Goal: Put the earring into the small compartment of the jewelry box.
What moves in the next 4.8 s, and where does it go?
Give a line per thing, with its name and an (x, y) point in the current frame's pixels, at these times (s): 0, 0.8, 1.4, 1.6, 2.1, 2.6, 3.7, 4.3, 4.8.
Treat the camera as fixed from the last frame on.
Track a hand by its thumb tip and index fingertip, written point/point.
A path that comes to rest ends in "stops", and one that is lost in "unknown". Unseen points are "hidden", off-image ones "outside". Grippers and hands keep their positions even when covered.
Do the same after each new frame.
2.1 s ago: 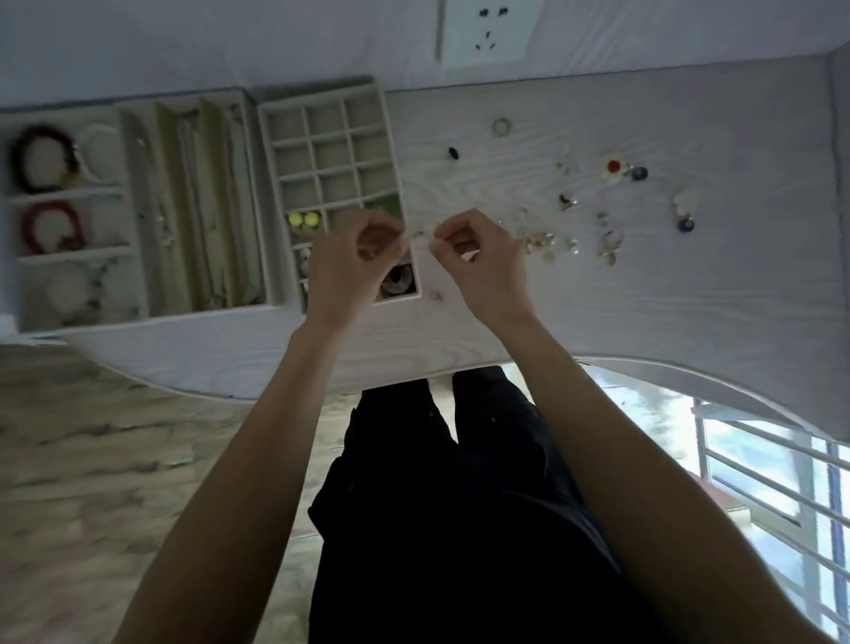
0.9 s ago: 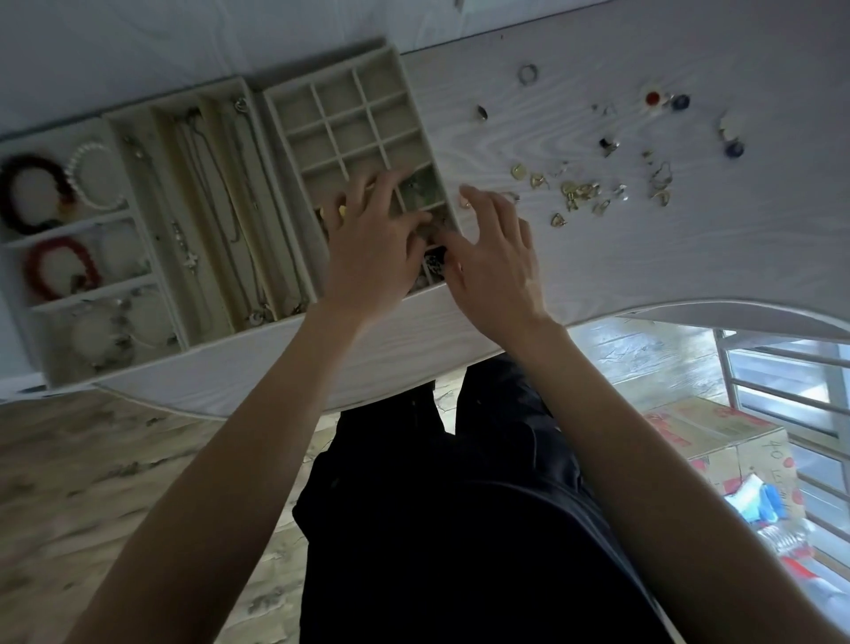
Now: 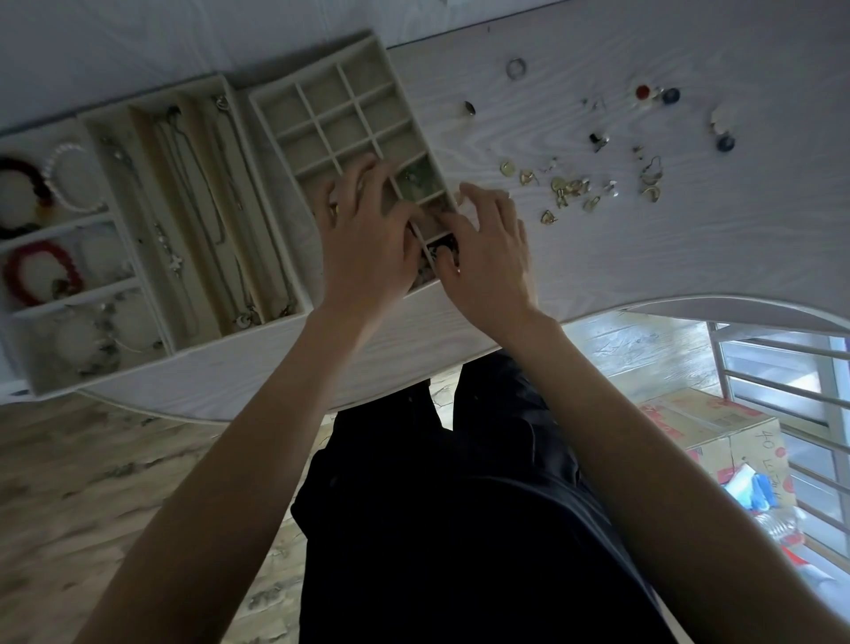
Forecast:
small dark stud earring: (598, 139) (598, 139) (598, 139) (598, 139) (598, 139) (598, 139) (598, 139) (599, 140) (576, 180)
left hand: (405, 222)/(407, 221) (403, 228)/(402, 214) (401, 224)/(394, 207) (401, 219)/(397, 207) (420, 229)/(419, 233) (436, 231)/(427, 227) (436, 210)/(431, 207) (607, 136)/(610, 113) (588, 184)/(576, 176)
right hand: (448, 249)/(447, 227) (439, 243)/(435, 223) (449, 210)/(446, 207) (443, 209)/(437, 204) (466, 220)/(458, 216) (460, 206)/(460, 210) (552, 196)/(530, 183) (695, 175)/(687, 145) (659, 126)/(634, 96)

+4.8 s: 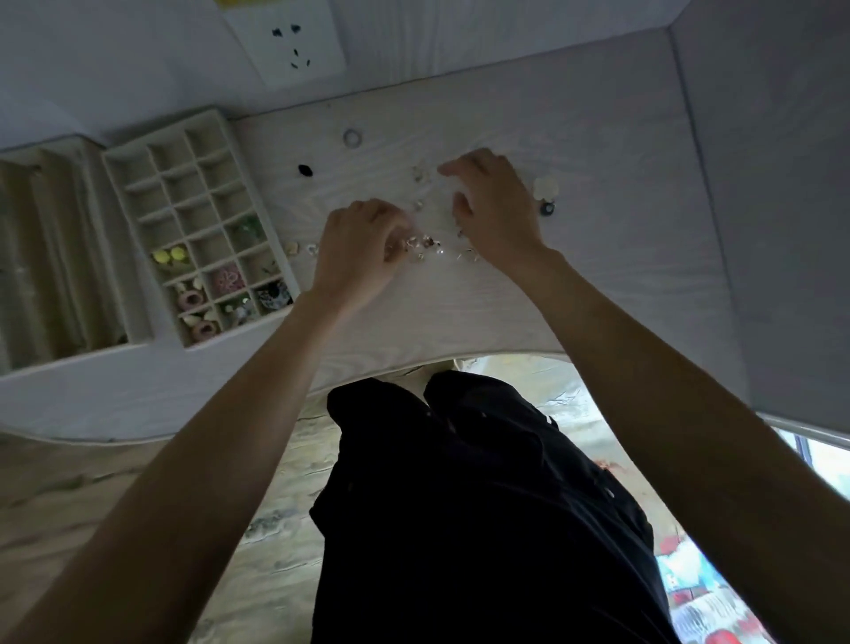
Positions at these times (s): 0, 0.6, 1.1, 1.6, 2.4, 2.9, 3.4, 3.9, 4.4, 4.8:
small dark stud earring: (402, 236) hidden hidden (277, 281) (272, 265) (272, 265) (272, 265) (272, 265) hidden hidden
left hand: (400, 242)/(405, 233) (354, 259)/(364, 241) (296, 270)/(292, 248) (262, 296)/(253, 288) (225, 266)/(227, 255) (229, 269)/(243, 263) (236, 270)/(244, 264) (231, 264)/(241, 257) stops
right hand: (467, 193)/(446, 166) (418, 210)/(417, 208) (402, 224)/(397, 221) (278, 284)/(267, 272) (293, 244)/(279, 228) (284, 253)/(274, 229) (290, 255)/(279, 235) (276, 252)/(270, 246) (270, 266)/(282, 274) (276, 266)/(285, 270)

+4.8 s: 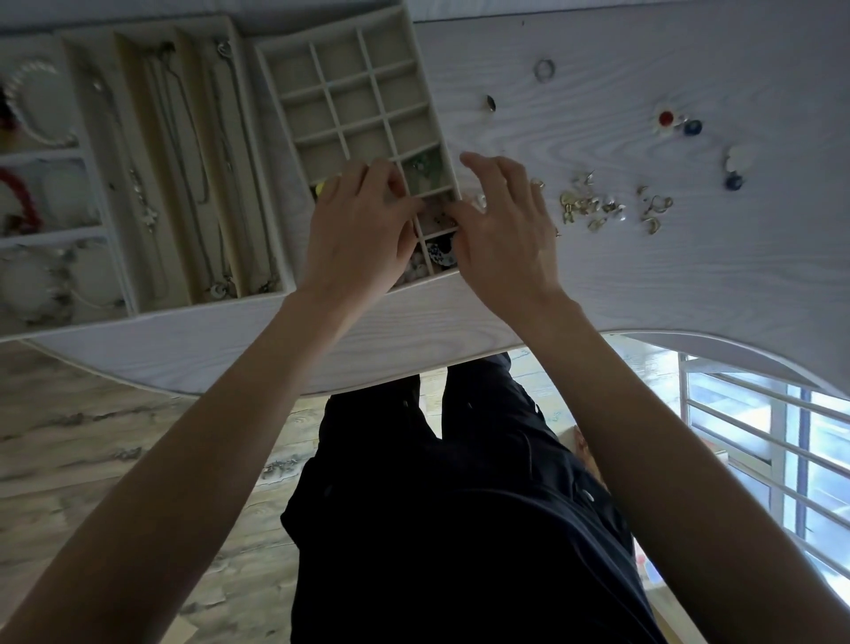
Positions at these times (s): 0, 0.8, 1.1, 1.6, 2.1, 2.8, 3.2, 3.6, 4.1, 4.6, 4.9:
small silver earring: (578, 181) hidden hidden (589, 171) (589, 177) (439, 210) (441, 222) (441, 216) hidden hidden hidden
left hand: (405, 214)/(405, 204) (512, 193)/(510, 189) (578, 168)/(587, 165) (582, 176)/(589, 161) (588, 170)/(585, 156) (434, 225)/(422, 208) (439, 223)/(428, 218) (412, 214)/(411, 205) (423, 220)/(423, 219) (422, 214)/(422, 213) (568, 229)/(571, 201)
right hand: (466, 217)/(463, 222) (573, 223)/(561, 203) (618, 217)/(618, 199) (626, 209)/(619, 181) (602, 173)/(617, 145) (450, 212)/(449, 193) (450, 214)/(446, 210) (493, 194)/(469, 184) (477, 223)/(459, 221) (485, 224)/(460, 209) (616, 234)/(594, 217)

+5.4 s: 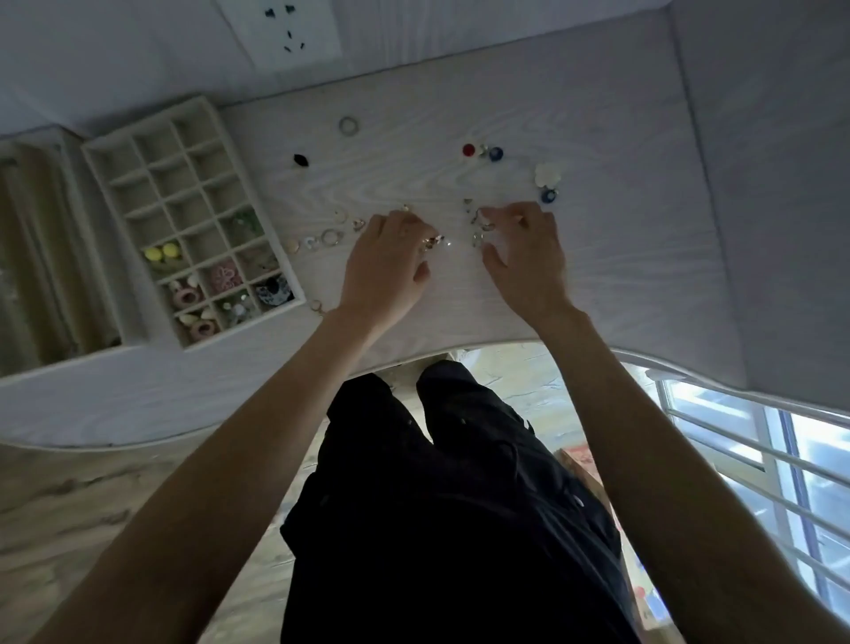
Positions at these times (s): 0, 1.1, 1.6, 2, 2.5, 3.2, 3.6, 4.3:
silver dangling earring: (482, 223) (399, 221) (250, 248) (252, 251) (258, 259) hidden hidden hidden
left hand: (416, 263)/(426, 231) (405, 238)/(397, 218) (225, 251)/(228, 242) (232, 256)/(234, 254) (232, 266)/(228, 260) (238, 261)/(238, 260) (240, 263)/(244, 263) (229, 264)/(240, 265)
right hand: (490, 243)/(488, 211) (401, 226)/(399, 211) (274, 251)/(273, 249) (266, 245)/(268, 243) (293, 235)/(287, 230) (294, 267)/(284, 253) (290, 265)/(285, 249) (276, 254)/(281, 257)

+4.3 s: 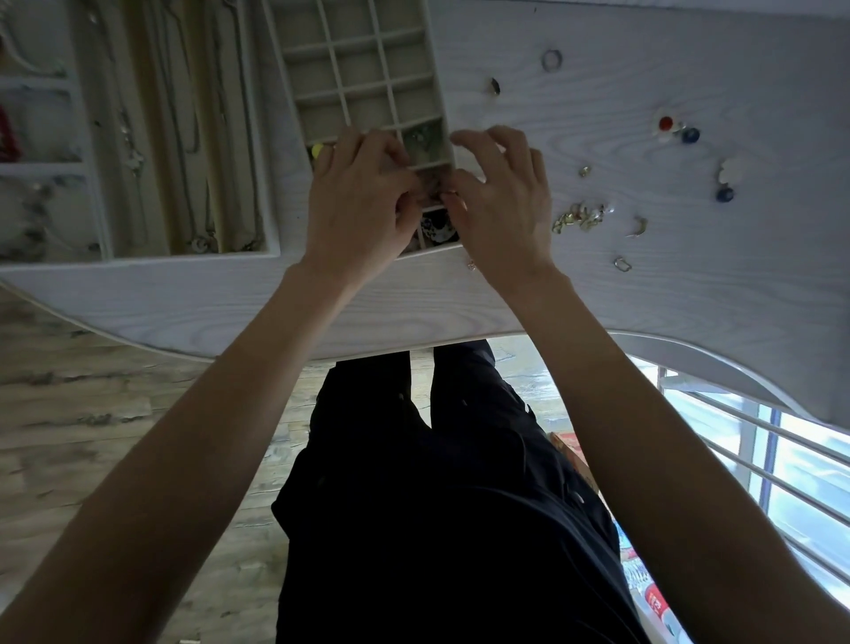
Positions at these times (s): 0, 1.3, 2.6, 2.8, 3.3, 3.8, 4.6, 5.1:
white flower earring with red center and blue bead: (729, 179) (729, 179) (729, 179) (729, 179) (729, 179) (729, 179) (729, 179) (696, 182)
left hand: (406, 187)/(405, 190) (410, 193)/(409, 196) (427, 164)/(413, 139) (418, 160)/(419, 139) (405, 169)/(405, 154) (471, 200)/(478, 186) (592, 224)/(580, 199) (645, 206)/(661, 170)
right hand: (452, 187)/(456, 192) (453, 192)/(446, 180) (462, 206)/(449, 186) (457, 209)/(441, 191) (462, 203)/(450, 183) (525, 194)/(518, 187) (670, 219)/(667, 201) (706, 185)/(699, 169)

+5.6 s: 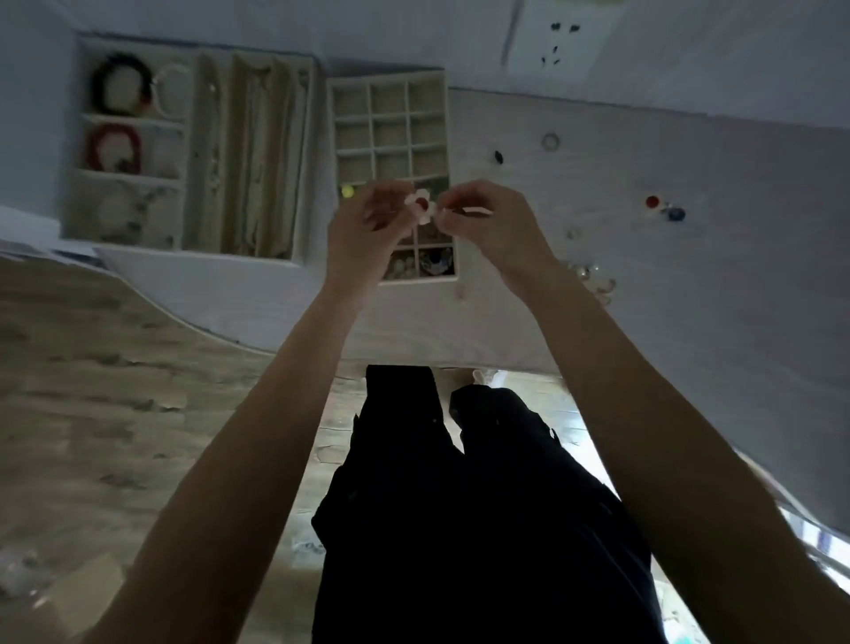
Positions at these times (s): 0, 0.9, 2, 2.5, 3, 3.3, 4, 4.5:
white flower earring with red center and blue bead: (422, 208) (393, 197) (393, 197) (393, 197) (393, 197) (393, 197) hidden hidden
white flower earring with red center and blue bead: (663, 207) (663, 207) (663, 207) (663, 207) (660, 205) (655, 215) (406, 191) (384, 192)
left hand: (420, 208)/(410, 195) (358, 191)/(368, 186) (374, 203)/(379, 200) (469, 201)/(472, 195) (645, 197)/(665, 173) (645, 206)/(657, 186) (406, 197)/(395, 174) (361, 187)/(365, 177)
right hand: (436, 217)/(442, 206) (443, 186)/(429, 175) (411, 203)/(407, 198) (566, 237)/(556, 213) (679, 212)/(676, 187) (671, 222)/(671, 208) (425, 202)/(418, 186) (433, 191)/(422, 183)

